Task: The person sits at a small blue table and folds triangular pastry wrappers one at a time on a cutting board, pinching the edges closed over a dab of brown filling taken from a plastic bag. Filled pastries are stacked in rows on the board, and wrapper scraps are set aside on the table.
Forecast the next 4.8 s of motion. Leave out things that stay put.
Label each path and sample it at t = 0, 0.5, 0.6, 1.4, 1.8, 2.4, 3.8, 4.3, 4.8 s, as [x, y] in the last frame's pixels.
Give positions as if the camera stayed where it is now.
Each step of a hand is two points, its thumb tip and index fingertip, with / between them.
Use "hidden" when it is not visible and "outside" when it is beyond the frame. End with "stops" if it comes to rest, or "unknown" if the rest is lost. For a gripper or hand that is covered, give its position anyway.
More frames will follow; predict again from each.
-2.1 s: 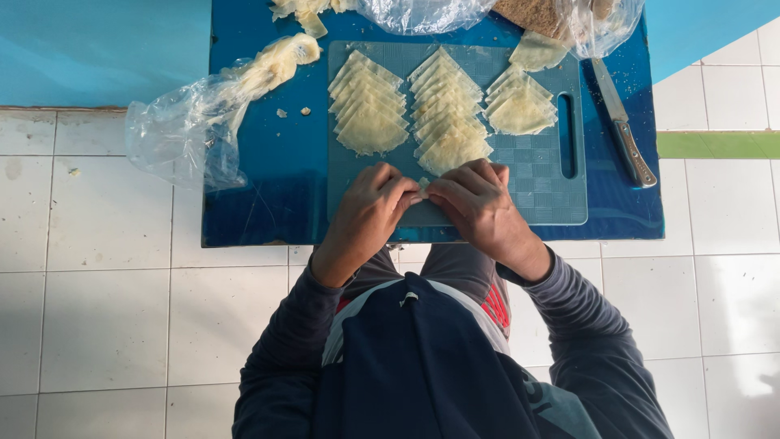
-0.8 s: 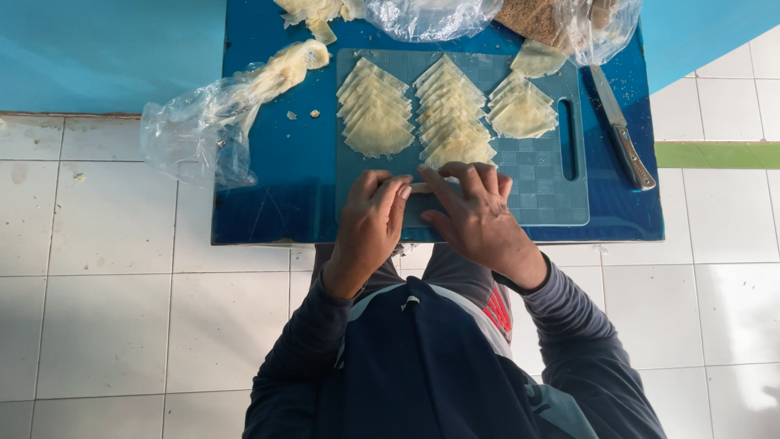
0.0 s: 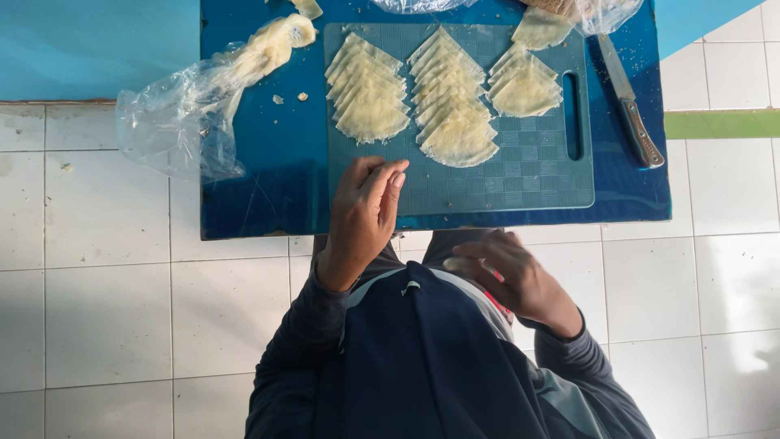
triangular pastry wrapper: [459, 140] [459, 140] [459, 140] [459, 140] [456, 119] [452, 127] [461, 124] [474, 126] [430, 183]
left hand: [402, 176]/[405, 161] [399, 174]/[402, 158] [400, 174]/[403, 159] [401, 177]/[403, 162] [416, 179]/[411, 156] [431, 161]/[422, 129] [443, 158]/[440, 132] [417, 158]/[418, 127] [411, 186]/[399, 153]
right hand: [466, 270]/[461, 252] [421, 202]/[418, 189] [431, 211]/[428, 199] [460, 174]/[459, 153] [459, 141]/[463, 134] [460, 137]/[459, 134] [474, 121]/[475, 100] [485, 128]/[493, 104] [445, 201]/[447, 187]

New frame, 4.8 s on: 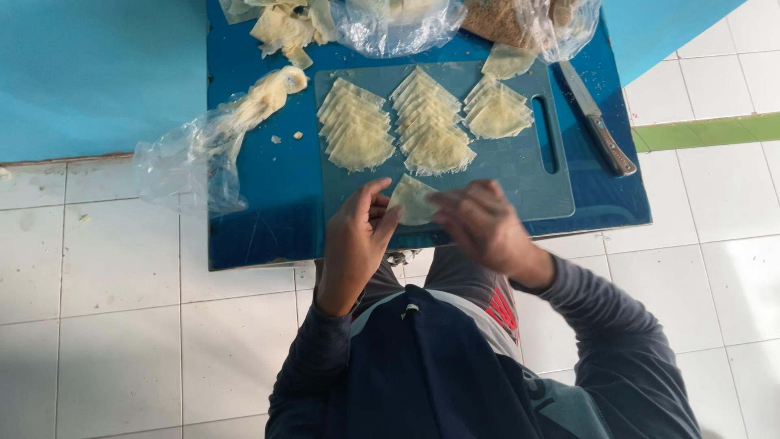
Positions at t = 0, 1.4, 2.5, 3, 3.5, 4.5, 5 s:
small spoon: hidden outside [581, 3] [457, 170] [432, 203] [489, 151] hidden
left hand: [402, 207]/[388, 179] [393, 203]/[387, 192] [391, 201]/[383, 191] [388, 204]/[382, 195] [389, 207]/[384, 199] [388, 206]/[381, 198] [386, 207]/[386, 194]
right hand: [435, 220]/[434, 205] [575, 9]/[566, 0] [610, 19]/[599, 14] [497, 169]/[484, 165] [467, 203]/[452, 195] [532, 153]/[517, 147] [593, 28]/[585, 12]

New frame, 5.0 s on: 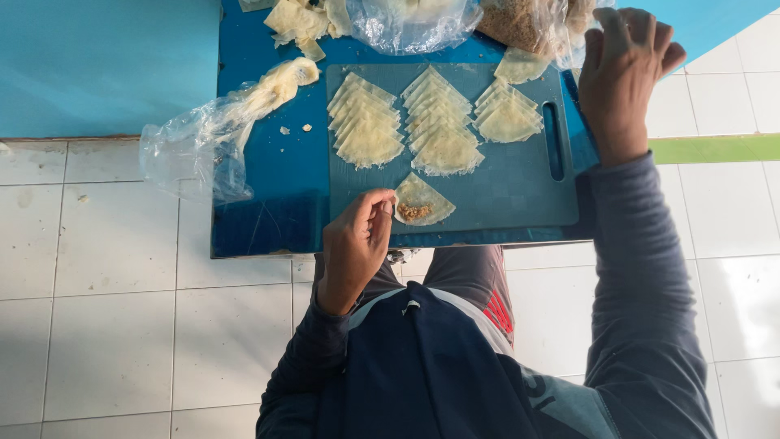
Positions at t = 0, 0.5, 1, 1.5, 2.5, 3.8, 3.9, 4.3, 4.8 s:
left hand: [390, 205]/[391, 192] [389, 206]/[390, 194] [387, 204]/[389, 194] [387, 204]/[389, 194] [404, 210]/[406, 193] [402, 221]/[409, 203] [408, 225]/[410, 205] [409, 218]/[409, 203] [408, 208]/[400, 201]
right hand: [607, 39]/[600, 22] [443, 234]/[407, 227] [440, 214]/[417, 192] [440, 214]/[413, 199] [455, 212]/[456, 190] [425, 228]/[420, 210] [429, 236]/[421, 215] [426, 222]/[420, 202] [419, 214]/[417, 203]

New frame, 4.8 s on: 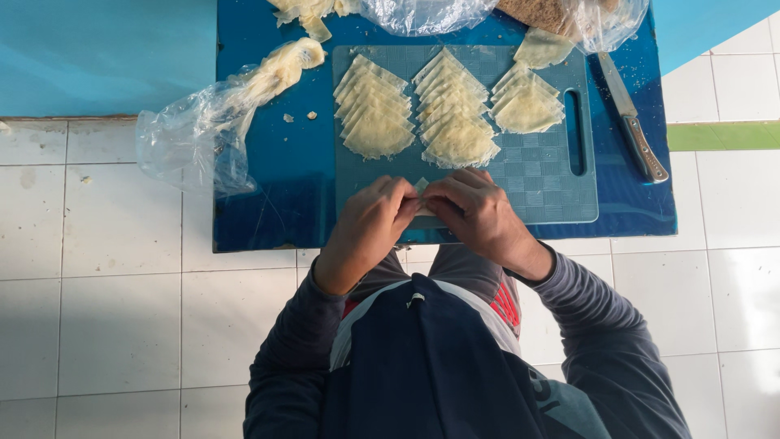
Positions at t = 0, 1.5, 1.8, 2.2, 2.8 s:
left hand: [418, 202]/[409, 194] [416, 197]/[404, 193] [415, 202]/[406, 198] [413, 192]/[404, 187] [407, 187]/[402, 185]
right hand: [429, 208]/[428, 197] [429, 211]/[430, 200] [430, 209]/[428, 194] [428, 203]/[425, 190] [440, 209]/[426, 173]

